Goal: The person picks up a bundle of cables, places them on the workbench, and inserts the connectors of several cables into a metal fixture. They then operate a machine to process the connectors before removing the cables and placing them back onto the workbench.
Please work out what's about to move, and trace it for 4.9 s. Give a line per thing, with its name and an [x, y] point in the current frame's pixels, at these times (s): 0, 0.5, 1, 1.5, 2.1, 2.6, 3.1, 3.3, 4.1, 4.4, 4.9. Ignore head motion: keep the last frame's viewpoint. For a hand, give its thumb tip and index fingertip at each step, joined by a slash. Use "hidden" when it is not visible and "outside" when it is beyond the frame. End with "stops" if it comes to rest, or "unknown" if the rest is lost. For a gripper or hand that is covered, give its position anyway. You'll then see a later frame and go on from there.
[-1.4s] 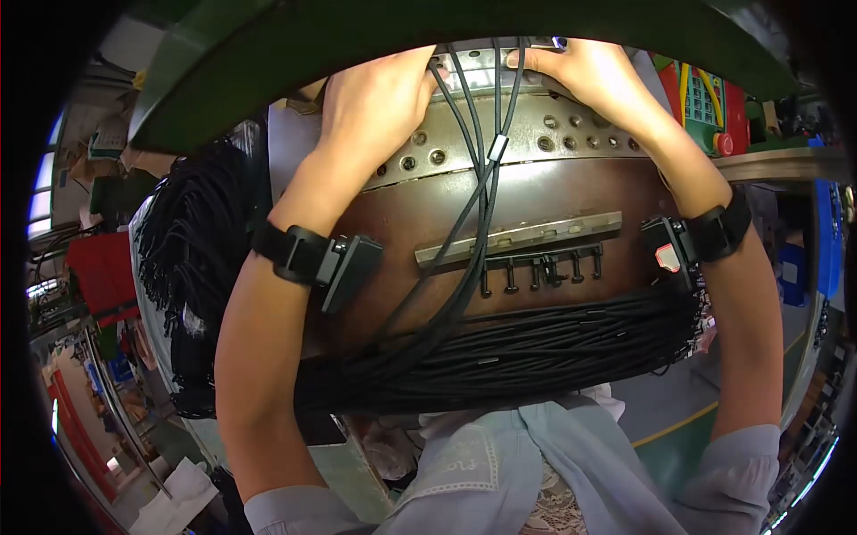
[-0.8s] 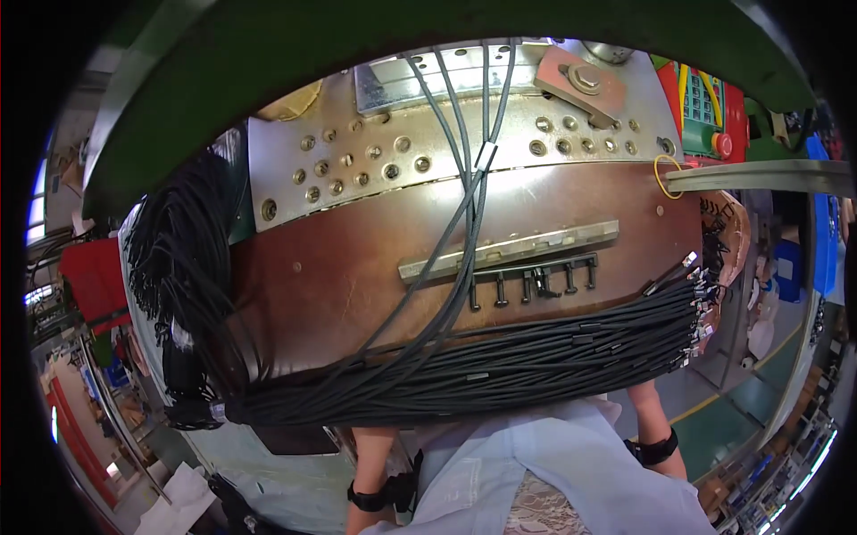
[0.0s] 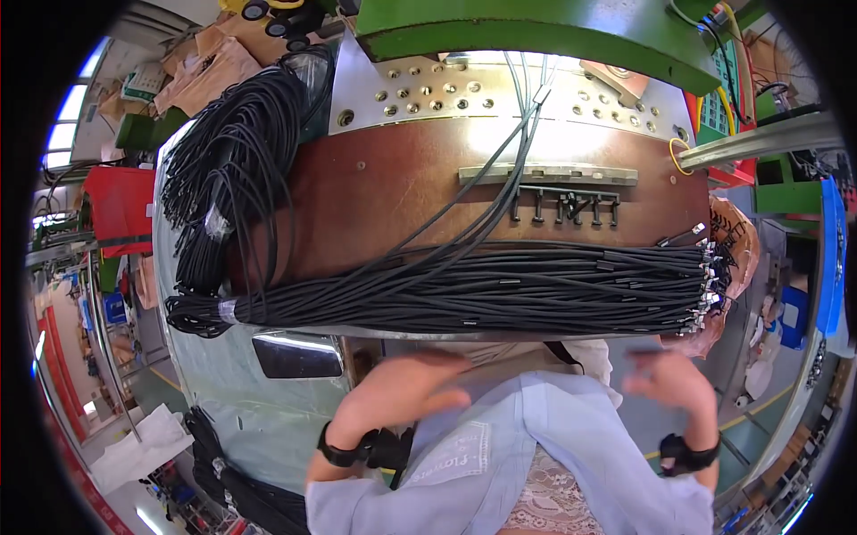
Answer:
slotted metal fixture bar: [549, 174] [549, 174] [549, 174] [514, 144] [558, 156] [558, 156] [558, 156] [559, 153] [514, 230] [515, 231] [535, 227]
black plastic molding runner: [566, 203] [566, 203] [736, 246] hidden hidden hidden hidden hidden hidden hidden hidden
small bunch of black cables with connectors: hidden hidden hidden hidden [603, 266] [612, 344] [564, 293] [540, 278] [469, 262] [480, 265] [522, 291]
left hand: [464, 407]/[465, 366] [492, 348]/[454, 236] [370, 278]/[364, 261] [577, 289]/[570, 259] [583, 285]/[592, 249] [569, 377]/[600, 322] [572, 302]/[598, 317] [548, 291]/[580, 307] [464, 269]/[503, 276] [479, 273]/[517, 287] [529, 302]/[559, 329]
right hand: [633, 382]/[632, 352] [646, 219]/[648, 189] [740, 266]/[743, 251] [544, 151]/[537, 117] [623, 294]/[618, 257] [673, 292]/[670, 272] [580, 271]/[566, 257] [587, 187]/[591, 149] [537, 252]/[526, 240] [538, 255]/[528, 240] [568, 234]/[567, 222]

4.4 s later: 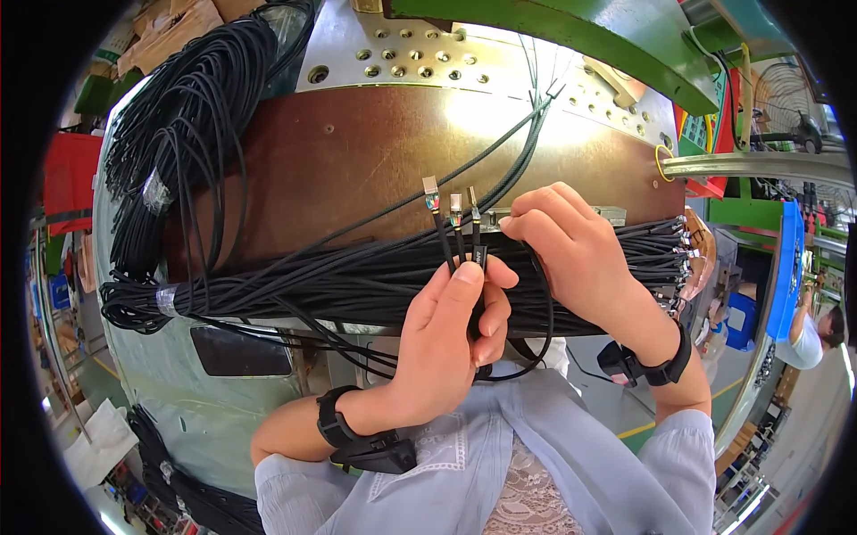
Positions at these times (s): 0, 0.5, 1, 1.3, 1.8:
slotted metal fixture bar: [503, 219] [529, 217] [520, 217] [537, 216] [535, 218]
small bunch of black cables with connectors: [462, 254] [509, 285] [511, 273] [549, 277] [566, 275]
left hand: [465, 262]/[505, 281] [522, 298]/[546, 327] [518, 277]/[544, 321] [570, 293]/[588, 335] [607, 295]/[612, 341]
right hand: [522, 247]/[517, 231] [557, 228]/[564, 216] [542, 249]/[536, 228] [578, 231]/[584, 212] [586, 235]/[591, 220]

